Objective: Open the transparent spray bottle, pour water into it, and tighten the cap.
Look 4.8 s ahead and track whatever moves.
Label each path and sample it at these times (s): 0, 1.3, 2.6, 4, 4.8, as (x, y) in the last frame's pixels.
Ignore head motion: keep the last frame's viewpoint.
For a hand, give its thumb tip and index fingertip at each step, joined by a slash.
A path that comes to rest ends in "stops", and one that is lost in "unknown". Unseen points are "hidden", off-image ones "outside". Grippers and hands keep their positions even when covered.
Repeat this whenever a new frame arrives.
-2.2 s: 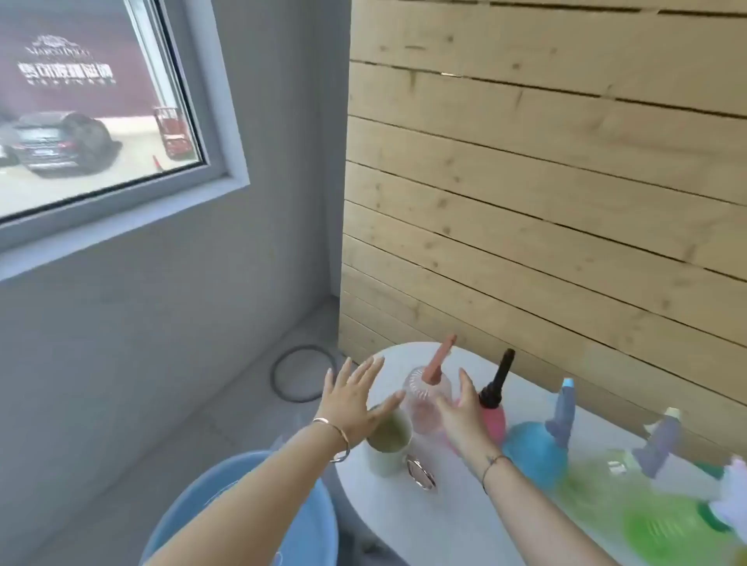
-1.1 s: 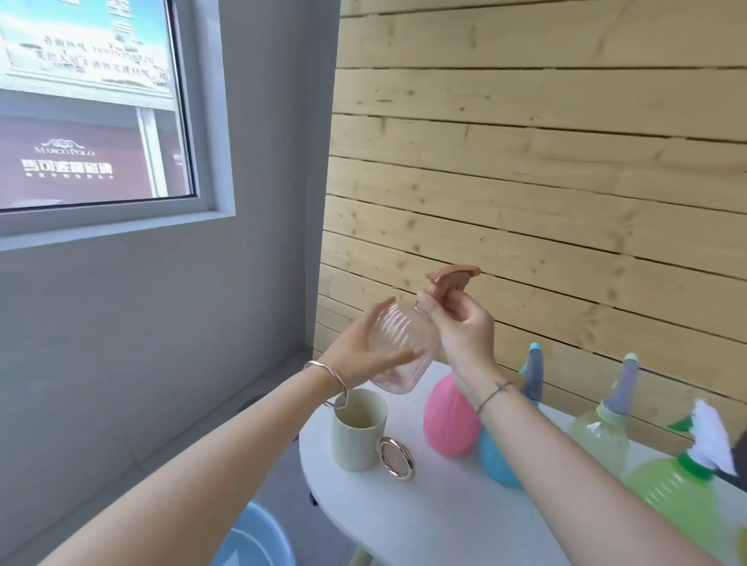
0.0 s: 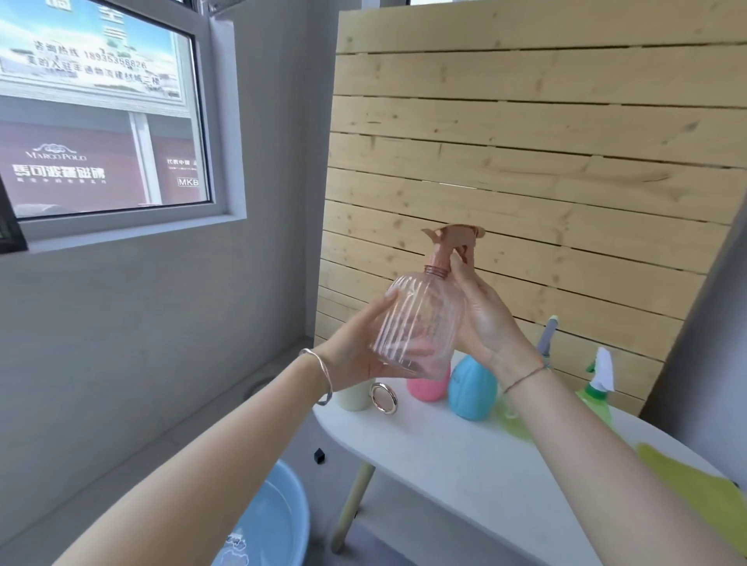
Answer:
clear pink ribbed bottle: (417, 326) (433, 353) (382, 416) (209, 440) (139, 480)
salmon pink trigger spray cap: (453, 243) (479, 260) (450, 410) (430, 440) hidden
cream mug with metal ring handle: (354, 396) (354, 396) (354, 396) (313, 398) (221, 504)
left hand: (407, 294)/(430, 320) (451, 344)/(438, 333) (398, 421)/(380, 386) (229, 442)/(203, 416) (157, 471)/(135, 464)
right hand: (443, 254)/(423, 253) (455, 270)/(446, 267) (446, 427)/(442, 430) (353, 396)/(340, 411) (230, 473)/(253, 472)

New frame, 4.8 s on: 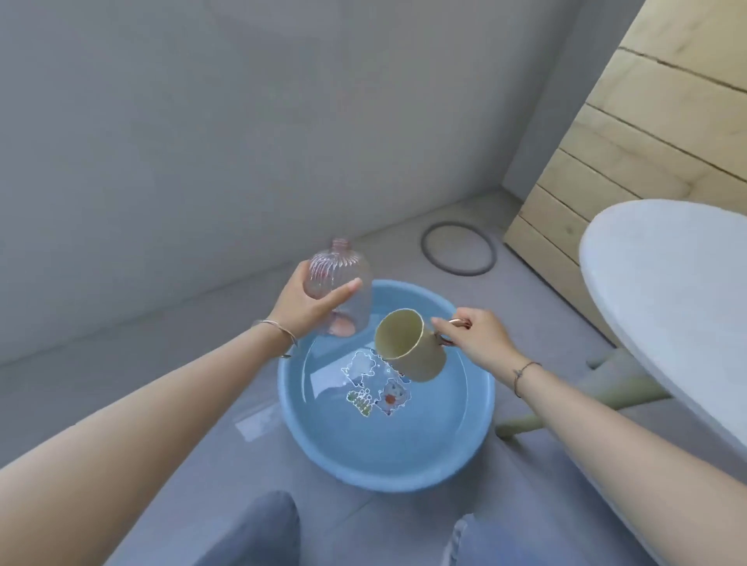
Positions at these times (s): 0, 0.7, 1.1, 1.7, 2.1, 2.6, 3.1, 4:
clear pink ribbed bottle: (340, 287) (335, 334) (338, 341) (345, 352) (352, 360) (354, 362) stops
cream mug with metal ring handle: (410, 345) (384, 351) (382, 352) (376, 316) (369, 317) (366, 318) (366, 313) (365, 308)
left hand: (362, 286)/(337, 267) (357, 342)/(330, 312) (358, 351)/(333, 318) (363, 375)/(344, 332) (368, 383)/(353, 339) (369, 386)/(354, 342) stops
right hand: (432, 321)/(463, 333) (406, 357)/(427, 366) (408, 361)/(429, 372) (436, 323)/(460, 342) (429, 320)/(458, 339) (426, 323)/(452, 337) (424, 320)/(451, 334) (422, 314)/(443, 326)

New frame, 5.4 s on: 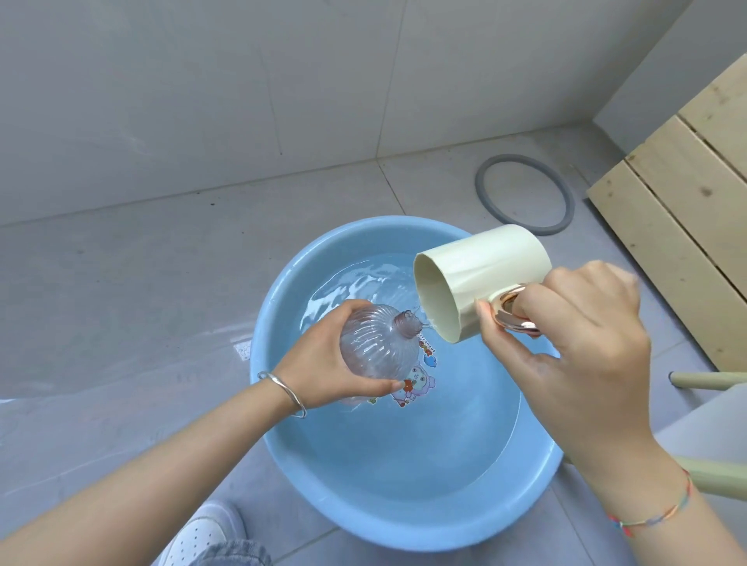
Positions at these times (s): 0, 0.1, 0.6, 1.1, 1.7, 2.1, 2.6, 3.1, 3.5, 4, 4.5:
cream mug with metal ring handle: (481, 281) (477, 281) (470, 294) (462, 354) (444, 371) (461, 350) (470, 312) (474, 313) (479, 311) (482, 308) (484, 306)
right hand: (500, 283)/(525, 323) (496, 286)/(523, 325) (497, 289)/(530, 317) (476, 326)/(483, 347) (447, 346)/(479, 367) (489, 335)/(529, 363) (529, 291)/(570, 334) (525, 295)/(575, 334) (526, 294)/(569, 329) (526, 292)/(571, 327) (520, 290)/(566, 325)

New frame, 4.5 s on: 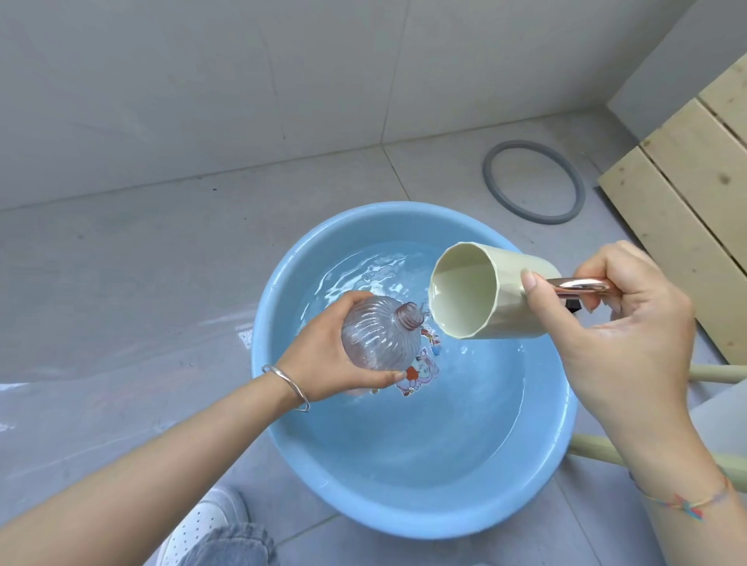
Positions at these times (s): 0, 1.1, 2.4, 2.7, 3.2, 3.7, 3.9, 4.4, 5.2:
cream mug with metal ring handle: (491, 292) (487, 291) (482, 332) (471, 346) (460, 347) (460, 318) (467, 307) (465, 309) (473, 297)
right hand: (530, 275)/(578, 312) (504, 284)/(553, 313) (494, 314)/(525, 333) (471, 335)/(497, 345) (478, 328)/(508, 349) (523, 298)/(557, 327) (530, 285)/(566, 322) (512, 289)/(559, 326) (506, 285)/(547, 318)

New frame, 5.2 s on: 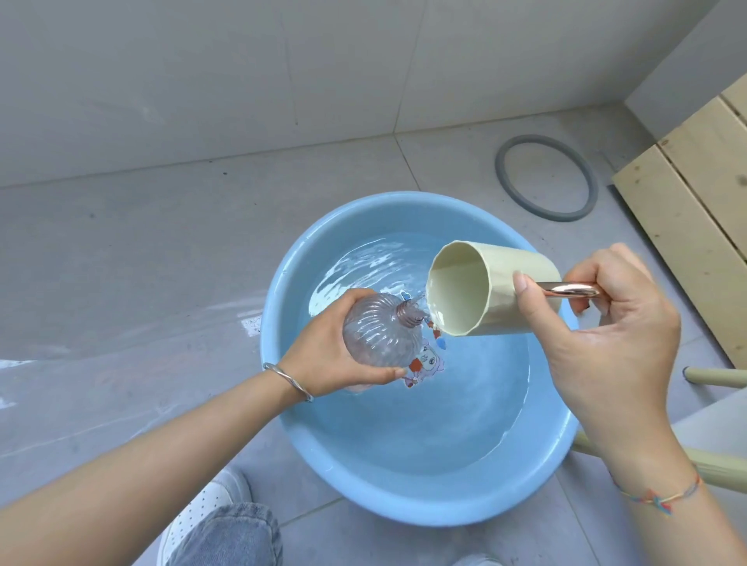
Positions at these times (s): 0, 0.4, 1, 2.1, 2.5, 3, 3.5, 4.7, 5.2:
cream mug with metal ring handle: (489, 288) (489, 287) (478, 284) (491, 318) (477, 344) (472, 344) (481, 290) (485, 283) (486, 281)
right hand: (523, 277)/(564, 311) (516, 275)/(557, 310) (493, 279)/(531, 311) (520, 301)/(547, 329) (479, 335)/(506, 353) (495, 326)/(523, 351) (555, 272)/(591, 315) (520, 272)/(559, 308) (514, 271)/(552, 308)

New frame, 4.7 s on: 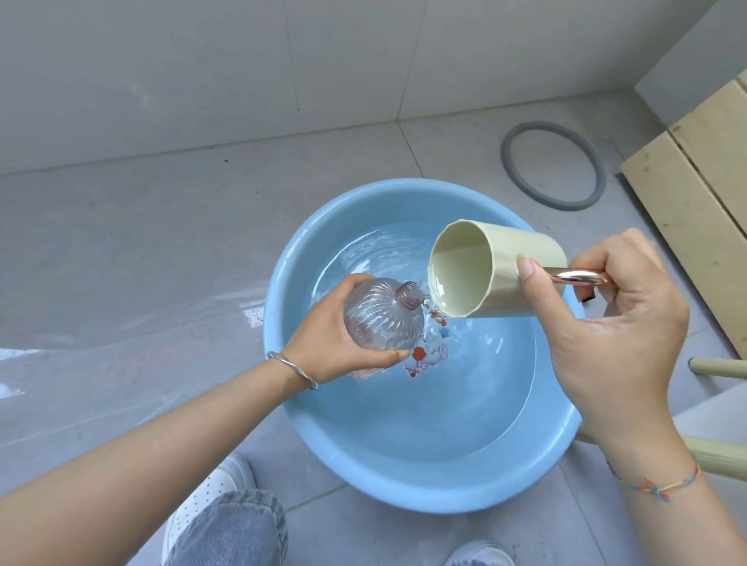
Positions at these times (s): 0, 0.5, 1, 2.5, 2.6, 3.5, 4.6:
clear pink ribbed bottle: (384, 316) (384, 317) (385, 316) (387, 316) (386, 315) (425, 245) hidden
cream mug with metal ring handle: (493, 270) (494, 268) (489, 267) (487, 260) (477, 259) (721, 169) hidden
left hand: (408, 354)/(383, 284) (409, 356)/(386, 286) (411, 355)/(387, 285) (410, 358)/(387, 285) (409, 357)/(387, 284) (453, 300)/(414, 204) unknown
right hand: (529, 258)/(569, 295) (523, 257)/(561, 295) (503, 261)/(541, 299) (509, 263)/(541, 296) (499, 264)/(530, 298) outside/(728, 331) unknown

